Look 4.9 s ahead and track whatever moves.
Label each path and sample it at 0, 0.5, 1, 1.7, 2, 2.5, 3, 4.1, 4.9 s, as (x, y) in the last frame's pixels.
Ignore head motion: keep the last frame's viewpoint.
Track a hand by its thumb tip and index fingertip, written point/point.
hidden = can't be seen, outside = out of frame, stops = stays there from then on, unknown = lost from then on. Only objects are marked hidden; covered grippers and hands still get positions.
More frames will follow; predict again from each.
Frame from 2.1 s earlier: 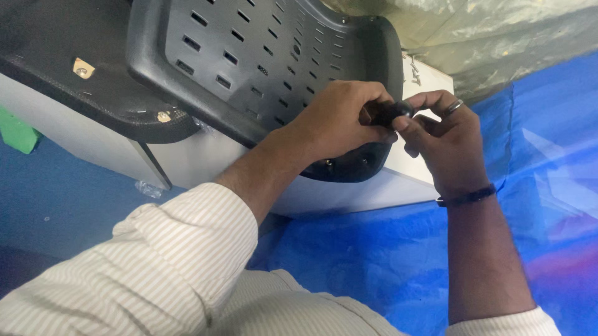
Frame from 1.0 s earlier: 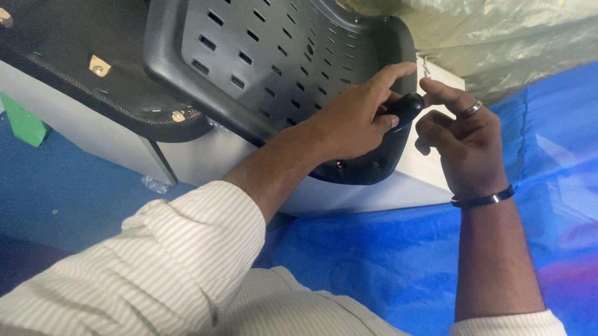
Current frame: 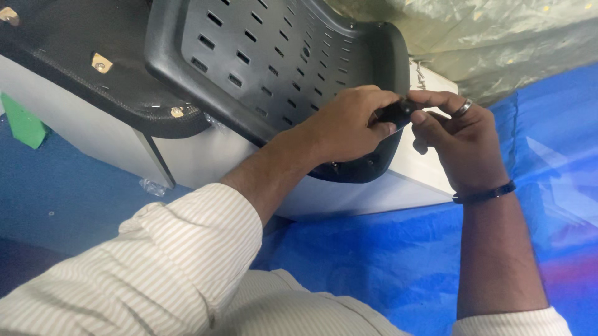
black-handled screwdriver: (394, 113) (388, 112) (387, 117) (391, 110) (391, 110) (390, 110) (405, 122) (393, 101) (370, 103)
small metal screw: (335, 166) (335, 167) (333, 166) (332, 168) (331, 166) (337, 171) hidden (339, 181) (339, 181)
left hand: (398, 128)/(404, 101) (397, 126)/(393, 112) (395, 138)/(390, 98) (399, 126)/(387, 102) (397, 139)/(388, 110) (389, 126)/(388, 111) (399, 141)/(393, 127) (406, 117)/(377, 117) (372, 131)/(361, 104)
right hand: (414, 118)/(411, 102) (403, 122)/(403, 103) (397, 122)/(407, 109) (396, 129)/(400, 102) (394, 123)/(404, 102) (395, 119)/(402, 99) (399, 128)/(417, 114) (450, 127)/(452, 117) (361, 166)/(367, 155)

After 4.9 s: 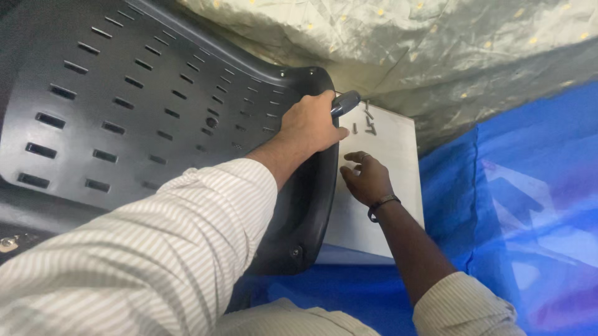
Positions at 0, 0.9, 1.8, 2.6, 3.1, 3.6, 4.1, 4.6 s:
black-handled screwdriver: (340, 105) (323, 124) (335, 111) (342, 99) (362, 95) (416, 84) (458, 94) (470, 89)
small metal screw: (355, 128) (361, 147) (370, 147) (375, 154) (370, 155) (375, 156) (379, 156) (383, 156)
left hand: (345, 135)/(332, 108) (341, 131)/(315, 120) (336, 131)/(327, 104) (342, 121)/(332, 93) (364, 117)/(352, 87) (418, 113)/(408, 81) (400, 143)/(408, 136) (385, 165)/(383, 154)
right hand: (342, 168)/(348, 156) (361, 154)/(364, 152) (382, 146)/(387, 138) (371, 159)/(391, 147) (372, 157)/(382, 152) (433, 112)/(424, 108) (468, 80)/(481, 74) (476, 84)/(526, 38)

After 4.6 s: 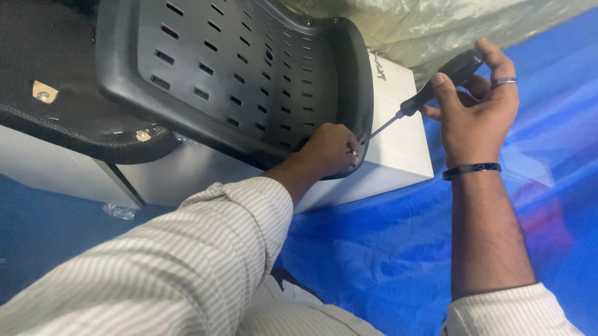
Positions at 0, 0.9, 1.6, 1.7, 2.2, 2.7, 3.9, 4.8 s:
black-handled screwdriver: (433, 89) (421, 101) (429, 92) (429, 89) (425, 89) (427, 85) (427, 98) (430, 95)
left hand: (355, 162)/(354, 152) (372, 160)/(365, 141) (420, 119)/(422, 92) (419, 114)/(422, 88) (428, 115)/(422, 87) (432, 111)/(428, 76) (435, 127)/(421, 103) (427, 118)/(432, 62)
right hand: (438, 84)/(479, 44) (417, 87)/(463, 69) (444, 80)/(474, 57) (448, 82)/(483, 47) (435, 86)/(453, 56) (427, 89)/(455, 57) (442, 92)/(459, 70) (433, 96)/(448, 68)

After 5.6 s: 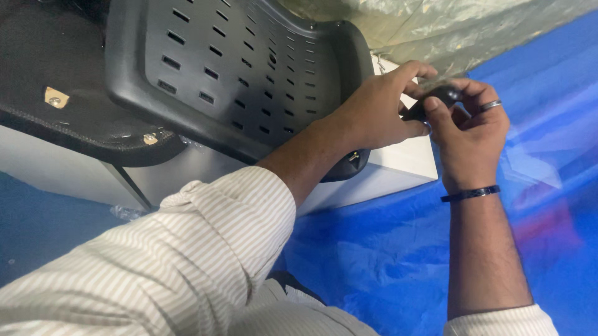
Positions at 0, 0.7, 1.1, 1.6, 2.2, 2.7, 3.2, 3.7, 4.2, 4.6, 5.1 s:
black-handled screwdriver: (425, 104) (427, 111) (438, 113) (425, 107) (430, 111) (425, 111) (425, 111) (420, 103) (417, 105) (421, 104) (415, 105)
left hand: (427, 130)/(434, 71) (429, 134)/(434, 74) (427, 134)/(424, 84) (429, 126)/(427, 98) (437, 123)/(426, 97) (432, 124)/(427, 94) (431, 125)/(426, 95) (427, 122)/(414, 85) (427, 123)/(414, 93) (427, 123)/(421, 90) (428, 125)/(423, 91)

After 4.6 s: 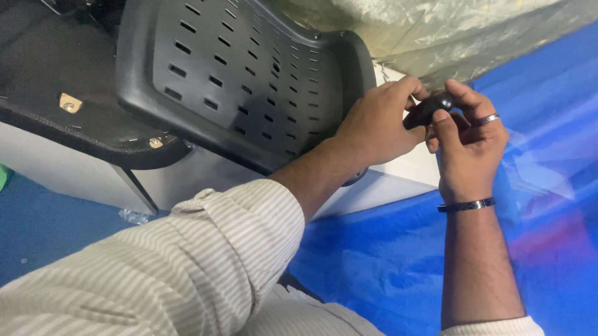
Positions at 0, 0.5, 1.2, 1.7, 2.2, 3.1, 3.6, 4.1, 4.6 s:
black-handled screwdriver: (423, 111) (418, 112) (418, 112) (422, 113) (408, 117) (393, 113) (389, 119) (370, 112) (372, 119)
left hand: (430, 130)/(423, 97) (430, 132)/(425, 99) (427, 134)/(423, 66) (423, 139)/(411, 104) (415, 142)/(406, 107) (396, 127)/(393, 90) (392, 138)/(378, 103) (384, 129)/(371, 104) (380, 138)/(377, 99)
right hand: (436, 114)/(450, 85) (430, 107)/(446, 89) (421, 112)/(443, 91) (423, 112)/(441, 96) (410, 116)/(422, 99) (399, 119)/(407, 94) (386, 120)/(403, 98) (377, 123)/(381, 94) (389, 131)/(391, 103)

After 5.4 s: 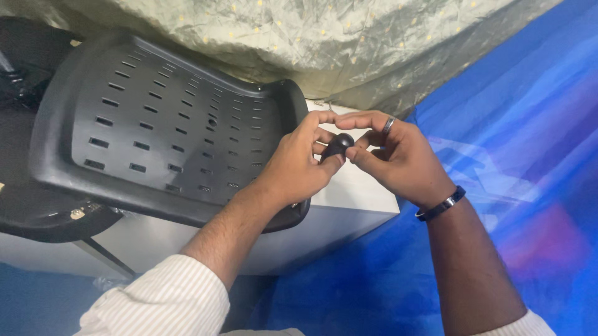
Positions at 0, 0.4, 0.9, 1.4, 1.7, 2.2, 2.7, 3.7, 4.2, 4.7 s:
black-handled screwdriver: (336, 148) (337, 146) (334, 147) (332, 149) (330, 142) (324, 134) (325, 133) (328, 130) (325, 128) (320, 141)
left hand: (345, 161)/(341, 119) (345, 165)/(336, 117) (348, 168)/(332, 124) (346, 166)/(327, 133) (344, 157)/(328, 131) (340, 150)/(322, 116) (337, 149)/(316, 106) (333, 148)/(321, 100) (329, 146)/(319, 100) (332, 160)/(317, 113)
right hand: (351, 154)/(342, 131) (345, 153)/(338, 134) (341, 151)/(340, 129) (342, 142)/(344, 123) (337, 141)/(334, 124) (329, 131)/(331, 112) (327, 135)/(331, 115) (330, 126)/(336, 112) (327, 134)/(327, 109) (325, 138)/(329, 119)

